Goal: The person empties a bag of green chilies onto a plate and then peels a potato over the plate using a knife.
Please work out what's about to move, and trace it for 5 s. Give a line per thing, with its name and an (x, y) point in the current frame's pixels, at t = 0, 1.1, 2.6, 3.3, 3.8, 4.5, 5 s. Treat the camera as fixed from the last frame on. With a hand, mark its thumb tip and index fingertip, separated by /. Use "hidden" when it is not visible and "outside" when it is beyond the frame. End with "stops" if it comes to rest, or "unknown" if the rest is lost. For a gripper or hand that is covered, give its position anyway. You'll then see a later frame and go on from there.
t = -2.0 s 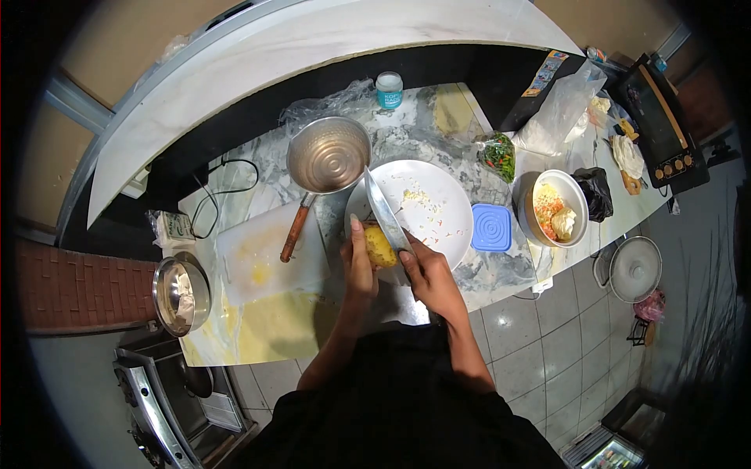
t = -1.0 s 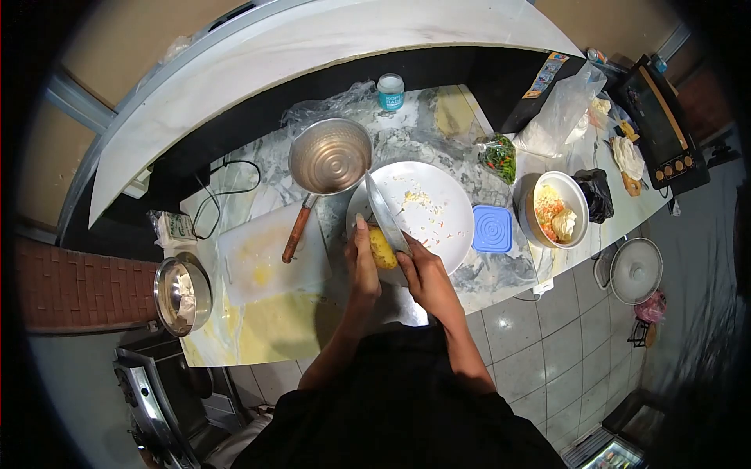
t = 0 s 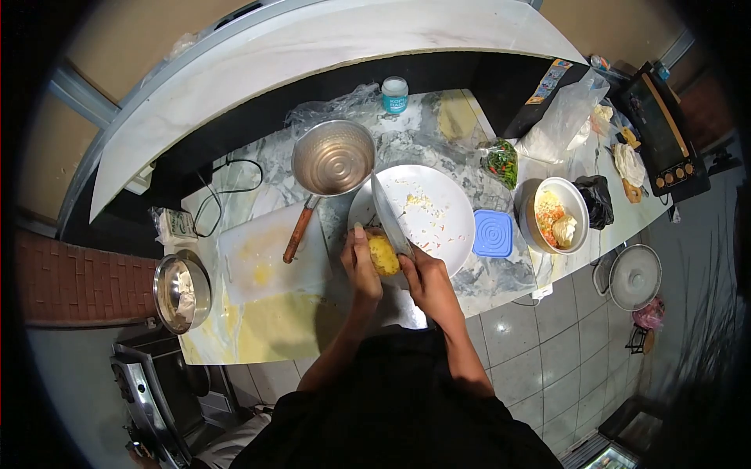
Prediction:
partly peeled yellow potato: (383, 254) (391, 252) (393, 254) (393, 251) (392, 255) (400, 256) (399, 258)
large kitchen knife: (394, 230) (429, 222) (390, 236) (402, 224) (395, 227) (411, 223) (409, 223)
left hand: (355, 230)/(376, 238) (364, 226)/(388, 226) (378, 235)/(391, 230) (374, 232)/(385, 232) (374, 228)/(384, 232) (380, 231)/(393, 235) (381, 232)/(393, 233)
right hand: (405, 256)/(405, 252) (433, 240)/(436, 241) (407, 257)/(415, 261) (409, 249)/(420, 257) (410, 250)/(418, 257) (420, 244)/(428, 256) (419, 250)/(425, 258)

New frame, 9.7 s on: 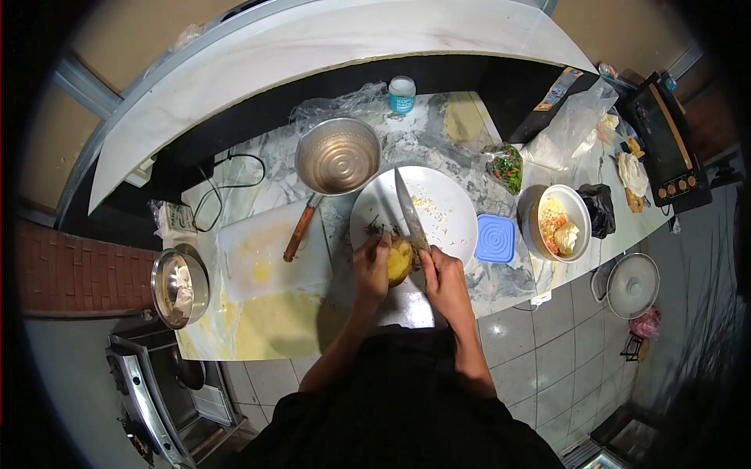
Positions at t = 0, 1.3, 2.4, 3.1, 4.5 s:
large kitchen knife: (414, 225) (402, 238) (396, 239) (395, 237) (407, 226)
right hand: (424, 253)/(429, 264) (419, 264)/(424, 271) (414, 262)/(421, 268) (412, 265)/(420, 271) (419, 257)/(424, 263)

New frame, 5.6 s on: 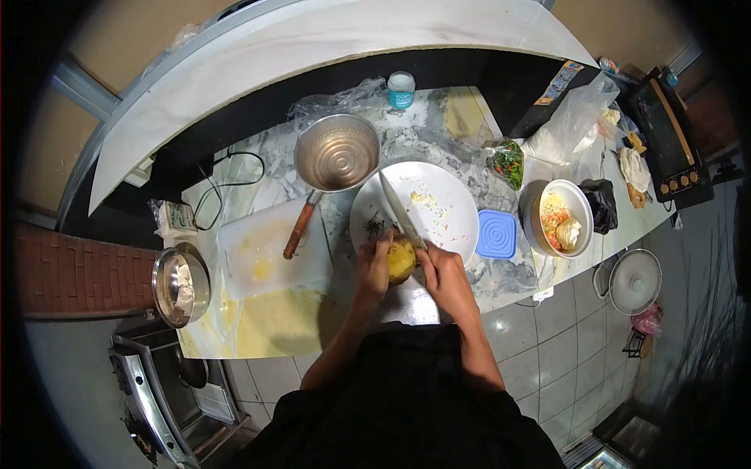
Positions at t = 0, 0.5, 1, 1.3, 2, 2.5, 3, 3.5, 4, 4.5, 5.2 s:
large kitchen knife: (407, 225) (428, 226) (431, 228) (444, 219) (413, 227) (431, 219) (411, 223) (409, 225) (423, 222) stops
left hand: (386, 231)/(399, 240) (383, 228)/(404, 232) (396, 237)/(401, 230) (412, 259)/(405, 239) (418, 262)/(414, 244) (412, 255)/(407, 237) (414, 264)/(408, 245) (414, 264)/(406, 245) (415, 265)/(412, 247) (413, 262)/(410, 243) (413, 272)/(402, 248)
right hand: (418, 254)/(426, 261) (436, 255)/(444, 271) (432, 253)/(431, 267) (448, 240)/(447, 259) (428, 254)/(435, 265) (441, 242)/(447, 258) (426, 246)/(431, 257) (423, 249)/(429, 260) (433, 246)/(438, 257) stops

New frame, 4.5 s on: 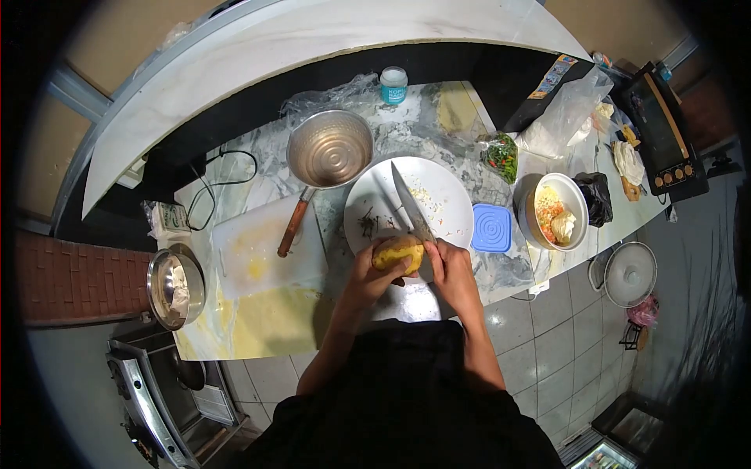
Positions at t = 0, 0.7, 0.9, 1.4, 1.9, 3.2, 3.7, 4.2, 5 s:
large kitchen knife: (415, 217) (415, 220) (408, 224) (413, 219) (411, 221) (417, 215) (417, 214) (429, 212) (383, 244)
left hand: (408, 257)/(406, 238) (409, 268)/(397, 243) (408, 264)/(393, 233) (411, 272)/(402, 242) (413, 277)/(404, 246) (410, 267)/(401, 236) (413, 271)/(403, 238) (417, 274)/(405, 239) (408, 275)/(395, 234)
right hand: (427, 242)/(436, 257) (429, 246)/(435, 258) (423, 251)/(429, 261) (424, 244)/(430, 257) (421, 251)/(428, 259) (427, 242)/(429, 254) (428, 239)/(434, 255) (433, 236)/(436, 250) (406, 260)/(411, 266)

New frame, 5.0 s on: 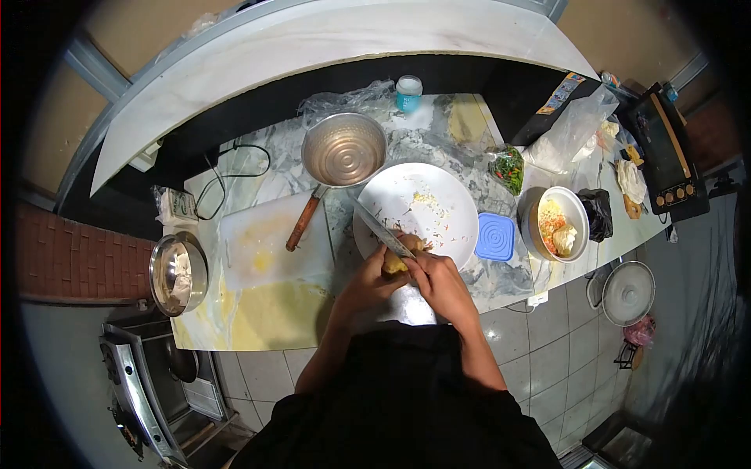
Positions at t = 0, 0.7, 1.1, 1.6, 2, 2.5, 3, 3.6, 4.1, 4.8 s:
partly peeled yellow potato: (400, 256) (394, 260) (394, 259) (384, 258) (282, 305) (210, 417) (186, 433) (153, 428) (146, 421) (143, 430)
large kitchen knife: (392, 243) (396, 236) (401, 224) (406, 211) (268, 263) (186, 412) (166, 429) (140, 431) (137, 432) (137, 438)
left hand: (414, 274)/(403, 234) (410, 280)/(401, 241) (406, 274)/(394, 236) (399, 278)/(386, 237) (290, 312)/(281, 286) (196, 420)/(199, 403) (178, 438)/(178, 423) (149, 433)/(148, 422) (144, 424)/(143, 416) (142, 433)/(141, 427)
right hand: (413, 259)/(417, 266) (414, 259)/(422, 268) (415, 245)/(421, 253) (416, 235)/(424, 247) (287, 280)/(306, 284) (197, 413)/(204, 409) (171, 431)/(176, 427) (139, 425)/(140, 421) (136, 431)/(136, 428) (136, 437)/(137, 433)

